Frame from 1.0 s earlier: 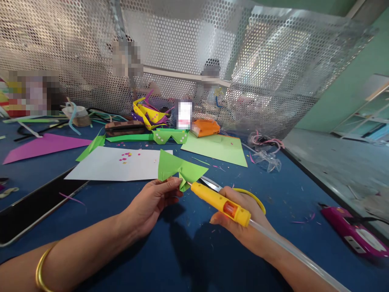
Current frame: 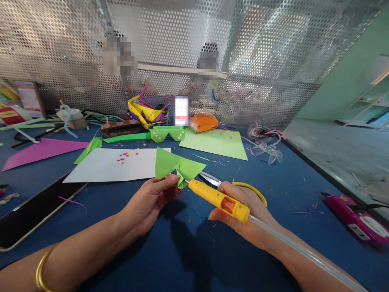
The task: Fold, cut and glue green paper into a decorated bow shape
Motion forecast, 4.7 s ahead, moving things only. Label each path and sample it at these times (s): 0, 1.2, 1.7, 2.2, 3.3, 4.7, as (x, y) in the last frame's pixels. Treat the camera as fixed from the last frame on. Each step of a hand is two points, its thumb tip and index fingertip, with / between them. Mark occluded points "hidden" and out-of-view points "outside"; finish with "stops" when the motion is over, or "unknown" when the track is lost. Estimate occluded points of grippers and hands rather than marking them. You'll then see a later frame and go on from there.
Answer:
folded green paper bow: (177, 165) (174, 164) (169, 161) (170, 160) (190, 155) (179, 187)
yellow hot glue gun: (220, 200) (227, 186) (260, 162) (276, 150) (280, 148) (280, 148)
left hand: (178, 178)/(177, 180) (178, 176)/(176, 177) (178, 176)/(174, 177) (176, 172)/(172, 176) (182, 175)/(184, 167) (194, 180)/(192, 186)
right hand: (206, 211)/(223, 208) (216, 198)/(219, 195) unknown

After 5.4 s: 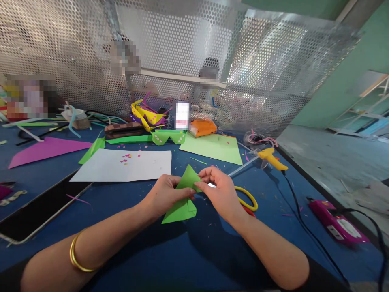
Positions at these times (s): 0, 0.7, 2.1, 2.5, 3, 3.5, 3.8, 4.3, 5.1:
folded green paper bow: (185, 195) (183, 191) (184, 190) (187, 192) (186, 188) (186, 189) (187, 191) (184, 185) (185, 185)
left hand: (198, 191)/(195, 197) (196, 186)/(192, 192) (196, 185)/(192, 190) (200, 188)/(196, 192) (197, 187)/(195, 188) (198, 190)/(196, 190) (198, 191)/(197, 191) (196, 183)/(193, 185) (196, 183)/(194, 184)
right hand: (196, 182)/(199, 177) (206, 167)/(201, 165) (215, 162)/(220, 186) (198, 178)/(201, 174) (200, 172)/(198, 173) (196, 177)/(200, 176) (196, 182)/(199, 177) (214, 163)/(214, 176) (200, 173)/(200, 169)

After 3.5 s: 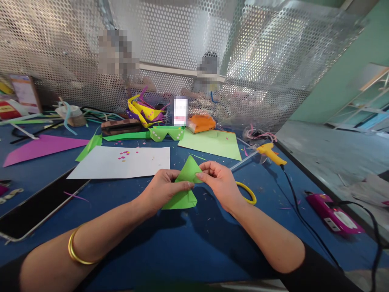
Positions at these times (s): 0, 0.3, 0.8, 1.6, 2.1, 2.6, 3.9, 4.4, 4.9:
folded green paper bow: (185, 184) (186, 186) (182, 181) (183, 180) (185, 182) (179, 173) (183, 177) (183, 178) (187, 181)
left hand: (197, 185)/(194, 186) (197, 186)/(196, 186) (195, 178)/(192, 180) (194, 178)/(192, 179) (195, 179)/(193, 181) (187, 169)/(186, 173) (194, 175)/(190, 180) (196, 178)/(193, 178) (198, 181)/(195, 183)
right hand: (195, 173)/(198, 172) (194, 177)/(197, 172) (213, 158)/(212, 171) (199, 168)/(198, 165) (196, 171)/(198, 168) (205, 163)/(205, 178) (190, 184)/(196, 194) (200, 168)/(198, 173) (199, 171)/(203, 179)

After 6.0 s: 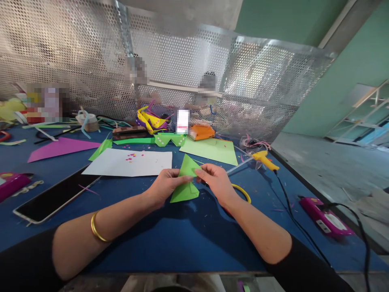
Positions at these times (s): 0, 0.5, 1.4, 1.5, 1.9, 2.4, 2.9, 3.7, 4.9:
folded green paper bow: (186, 179) (187, 185) (182, 174) (184, 174) (185, 190) (186, 211) stops
left hand: (196, 179)/(195, 179) (198, 180)/(195, 183) (186, 170)/(186, 177) unknown
right hand: (195, 169)/(197, 175) (200, 165)/(199, 179) (183, 197)/(182, 183) (190, 186)/(187, 183) (200, 191)/(197, 191) (195, 215)/(191, 210) (192, 217)/(192, 221) (195, 214)/(195, 222) (197, 215)/(200, 217)

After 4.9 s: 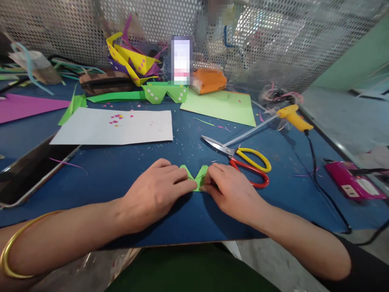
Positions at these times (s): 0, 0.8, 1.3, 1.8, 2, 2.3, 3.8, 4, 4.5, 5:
folded green paper bow: (194, 182) (196, 181) (195, 180) (193, 178) (194, 172) (192, 175) (193, 172) (193, 172) (192, 173) (191, 174)
left hand: (185, 185)/(193, 189) (186, 192)/(195, 194) (185, 193)/(205, 191) (187, 190)/(199, 188) (188, 187)/(197, 185) (187, 200)/(200, 189) (187, 198)/(202, 185) (186, 199)/(202, 185) (187, 200)/(192, 191) (179, 198)/(176, 196)
right hand: (206, 185)/(210, 188) (225, 182)/(221, 188) (214, 183)/(216, 186) (210, 180)/(210, 184) (208, 176)/(207, 180) (215, 201)/(205, 184) (216, 204)/(219, 177) (206, 208)/(208, 181) (199, 210)/(206, 182) (199, 209)/(206, 182)

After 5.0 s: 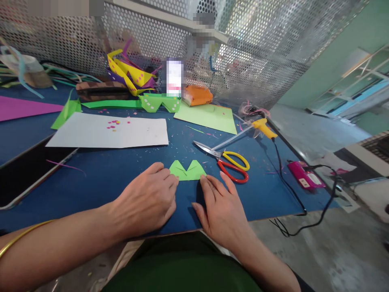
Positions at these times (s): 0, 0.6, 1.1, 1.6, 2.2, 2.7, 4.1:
left hand: (177, 193)/(173, 193) (173, 194)/(167, 197) (169, 195)/(170, 180) (159, 181)/(161, 177) (181, 181)/(179, 184) (182, 179)/(180, 183) (178, 172)/(172, 176)
right hand: (195, 201)/(199, 179) (197, 201)/(200, 180) (198, 200)/(200, 179) (199, 197)/(200, 179) (202, 182)/(199, 183) (193, 176)/(192, 180) (196, 173)/(198, 175)

